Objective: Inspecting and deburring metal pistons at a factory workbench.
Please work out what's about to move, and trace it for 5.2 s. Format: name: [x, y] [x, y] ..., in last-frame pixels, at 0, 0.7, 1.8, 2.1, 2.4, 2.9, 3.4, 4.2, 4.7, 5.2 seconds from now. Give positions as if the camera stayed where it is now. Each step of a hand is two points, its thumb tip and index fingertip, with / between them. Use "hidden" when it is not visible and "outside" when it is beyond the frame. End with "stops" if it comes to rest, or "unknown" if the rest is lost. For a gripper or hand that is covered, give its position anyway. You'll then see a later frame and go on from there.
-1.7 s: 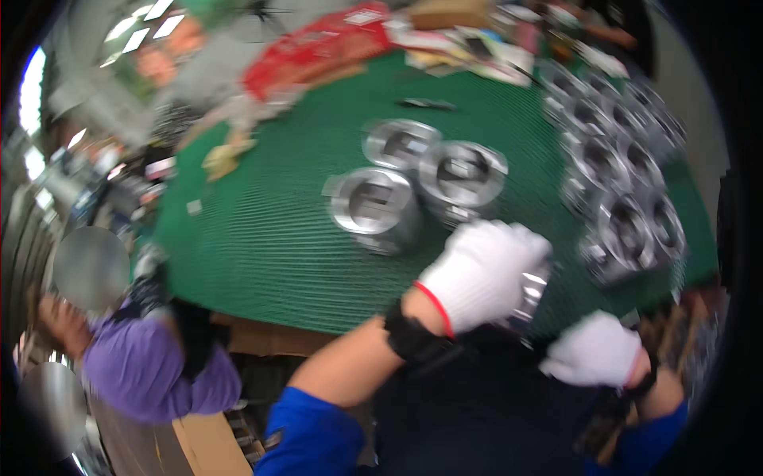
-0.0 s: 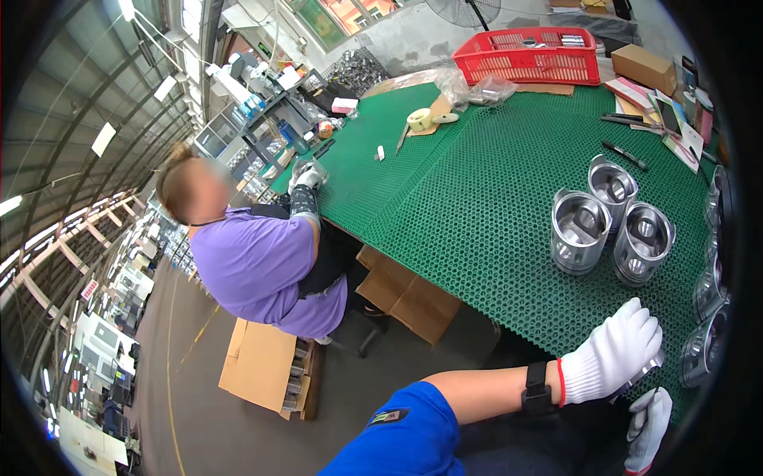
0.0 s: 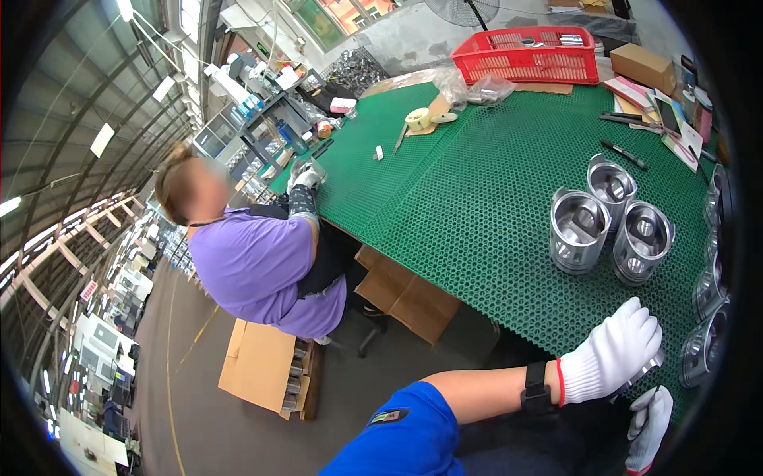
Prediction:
machined aluminium piston: [640, 367] [627, 354] [633, 362] [567, 319] [426, 195] [434, 189] stops
machined aluminium piston: [578, 232] [578, 232] [578, 232] [578, 232] [578, 232] [577, 230] [621, 314] [613, 337] [630, 308] [625, 301]
slim metal deburring scraper: hidden [642, 362] [581, 442] [639, 385] [645, 382] [651, 365] [656, 344] [606, 423] [620, 380] [629, 339]
left hand: [641, 357]/[649, 333] [628, 336]/[657, 319] [630, 346]/[662, 312] [575, 306]/[562, 262] [414, 194]/[396, 177] [544, 247]/[556, 224] [597, 302]/[605, 294] [582, 386]/[588, 365] [599, 395]/[601, 352] [606, 312]/[599, 307]
right hand: [661, 388]/[643, 411] [642, 370]/[639, 380] [591, 445]/[586, 421] [644, 391]/[636, 375] [646, 390]/[637, 380] [641, 381]/[635, 363] [658, 363]/[647, 339] [608, 394]/[586, 392] [637, 395]/[623, 381] [641, 364]/[642, 334]

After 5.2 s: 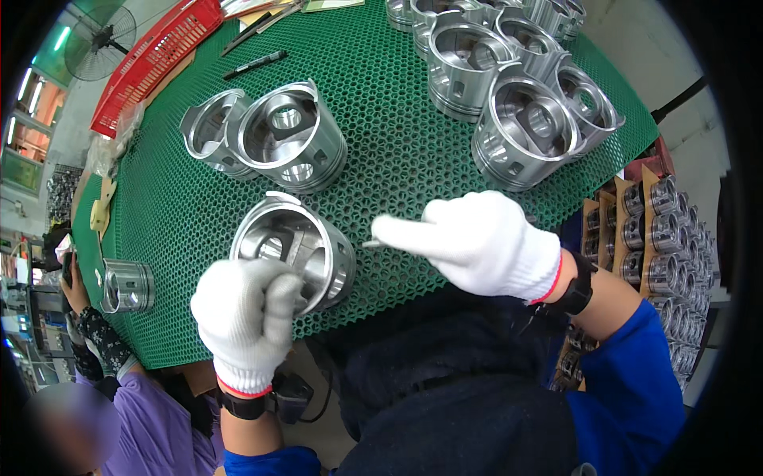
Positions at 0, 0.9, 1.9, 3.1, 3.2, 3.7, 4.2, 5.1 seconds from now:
machined aluminium piston: [294, 253] [295, 251] [303, 275] [366, 252] [366, 241] [260, 291] [294, 252] [293, 268]
slim metal deburring scraper: [379, 245] [427, 166] [485, 332] [415, 286] [416, 283] hidden hidden hidden
left hand: [298, 274]/[287, 276] [282, 271]/[283, 269] [313, 355]/[300, 324] [352, 227]/[361, 190] [349, 218]/[359, 182] [271, 282]/[221, 247] [310, 298]/[238, 259] [334, 341]/[265, 283]
right hand: [430, 245]/[390, 224] [451, 189]/[406, 172] [429, 256]/[399, 274] [423, 290]/[454, 275] [432, 286]/[461, 267] [450, 296]/[456, 298] [423, 228]/[425, 262] [425, 219]/[421, 255]

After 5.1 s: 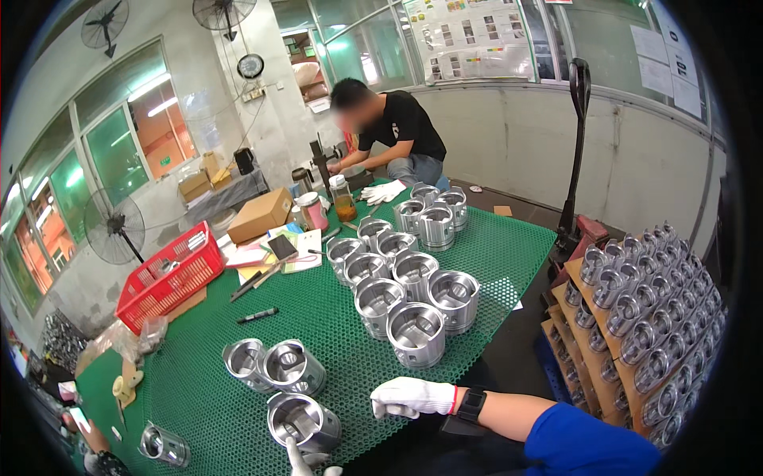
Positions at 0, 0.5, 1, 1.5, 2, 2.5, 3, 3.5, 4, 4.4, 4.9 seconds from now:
machined aluminium piston: [304, 425] [301, 425] [294, 431] [333, 423] [361, 425] [354, 407] [287, 444] [281, 428] [191, 394] stops
machined aluminium piston: [416, 334] [416, 334] [416, 334] [416, 334] [416, 334] [416, 334] [416, 334] [416, 334] [416, 334] [396, 348] [317, 429]
slim metal deburring scraper: hidden hidden hidden hidden [382, 419] [390, 424] [407, 390] [415, 394] [389, 415] [437, 428] [395, 391]
left hand: [335, 469]/[288, 436] [275, 458]/[263, 440] [284, 434]/[272, 418] [322, 421]/[308, 398] [346, 426]/[346, 396] [333, 392]/[340, 377] [293, 464]/[253, 434] [288, 453]/[264, 434] [261, 392]/[259, 357] [385, 393]/[398, 361] [327, 461]/[311, 443]
right hand: [373, 395]/[380, 416] [373, 396]/[378, 418] [375, 397]/[379, 418] [398, 402]/[394, 416] [382, 421]/[393, 424] [397, 420]/[414, 408] [407, 399]/[415, 412] [411, 394]/[417, 411] [399, 408]/[388, 414] [448, 422]/[435, 427] [412, 389]/[386, 392]

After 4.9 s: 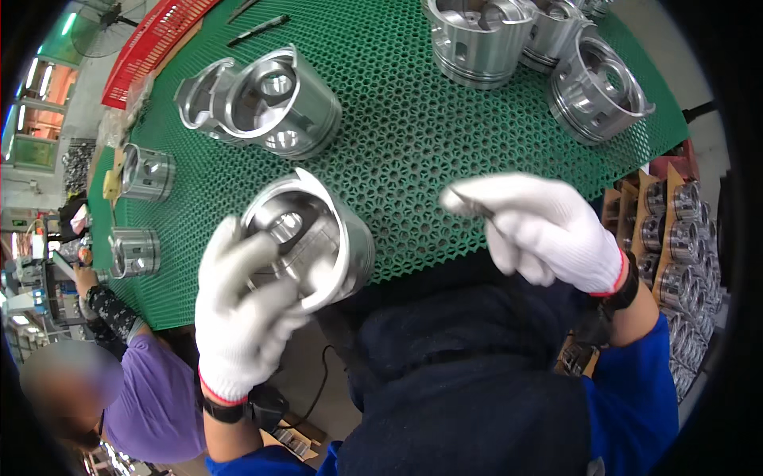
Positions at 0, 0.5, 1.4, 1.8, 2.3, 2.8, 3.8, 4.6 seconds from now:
machined aluminium piston: [308, 242] [348, 214] [326, 209] [339, 195] [348, 213] [431, 242] [307, 237] [420, 245]
slim metal deburring scraper: [475, 207] [512, 193] [589, 163] [558, 192] [521, 221] [488, 245] hidden [500, 246]
left hand: [313, 304]/[290, 271] [371, 274]/[352, 246] [352, 279]/[320, 241] [384, 254]/[367, 239] [256, 238]/[249, 194] [406, 245]/[441, 183] [346, 282]/[252, 200] [401, 250]/[439, 186]
right hand: [506, 218]/[457, 198] [447, 228]/[421, 204] [581, 169]/[522, 144] [452, 214]/[430, 190] [565, 197]/[535, 201] [496, 254]/[503, 255] [540, 293]/[533, 307] [508, 256]/[502, 257]

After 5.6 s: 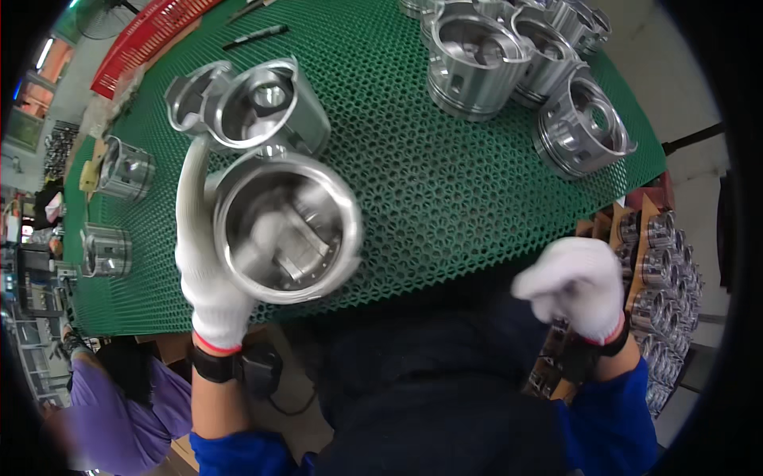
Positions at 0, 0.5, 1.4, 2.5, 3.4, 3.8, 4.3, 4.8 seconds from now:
machined aluminium piston: [286, 226] [114, 247] stops
machined aluminium piston: [273, 109] [273, 109] [273, 109] [273, 109] [273, 109] [273, 109] [273, 109] [270, 126]
slim metal deburring scraper: hidden [632, 332] hidden hidden hidden [531, 194] [536, 196] [534, 208]
left hand: [280, 225]/[218, 148] [253, 390]/[205, 308] [211, 291]/[185, 266] [205, 277]/[196, 265] [214, 257]/[210, 245] [197, 271]/[193, 257] [198, 277]/[179, 254] [255, 184]/[225, 154]
right hand: [535, 310]/[525, 302] [645, 438]/[627, 455] [488, 198]/[506, 194] [505, 200]/[487, 181] [531, 187]/[512, 174] [493, 198]/[483, 176] [494, 203]/[486, 176] [488, 216]/[477, 190]

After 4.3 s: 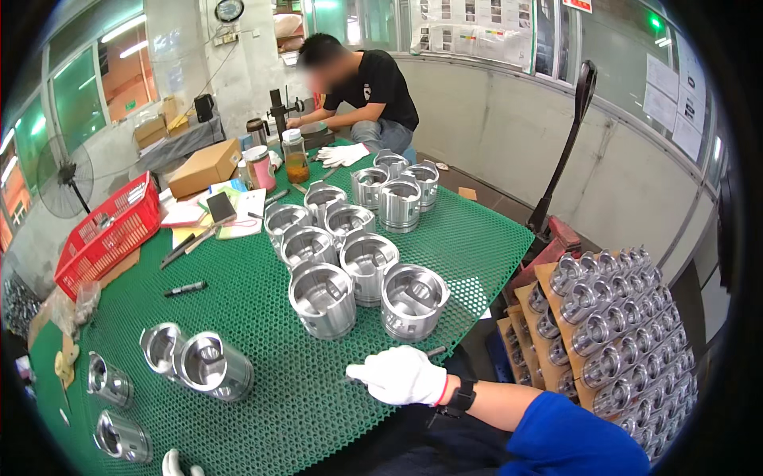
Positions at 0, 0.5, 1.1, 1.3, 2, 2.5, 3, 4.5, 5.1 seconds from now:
machined aluminium piston: [217, 365] [220, 376] [268, 422] [274, 427] [292, 441] [279, 415] [296, 411] [283, 413] [287, 433]
slim metal deburring scraper: [396, 367] [398, 374] [306, 397] [342, 394] [383, 456] [331, 412] [330, 400] hidden [399, 422]
left hand: [194, 466]/[176, 451] [219, 408]/[195, 391] [249, 413]/[245, 408] [257, 427]/[252, 424] [326, 473]/[308, 458] [263, 383]/[261, 379] [291, 371]/[283, 367] [294, 436]/[282, 429] [258, 466]/[242, 443]
right hand: [369, 384]/[355, 372] [368, 393]/[352, 382] [338, 398]/[308, 388] [327, 406]/[301, 398] [338, 439]/[349, 447] [359, 411]/[335, 404] [359, 396]/[340, 391] [340, 405]/[323, 396] [383, 397]/[367, 411]

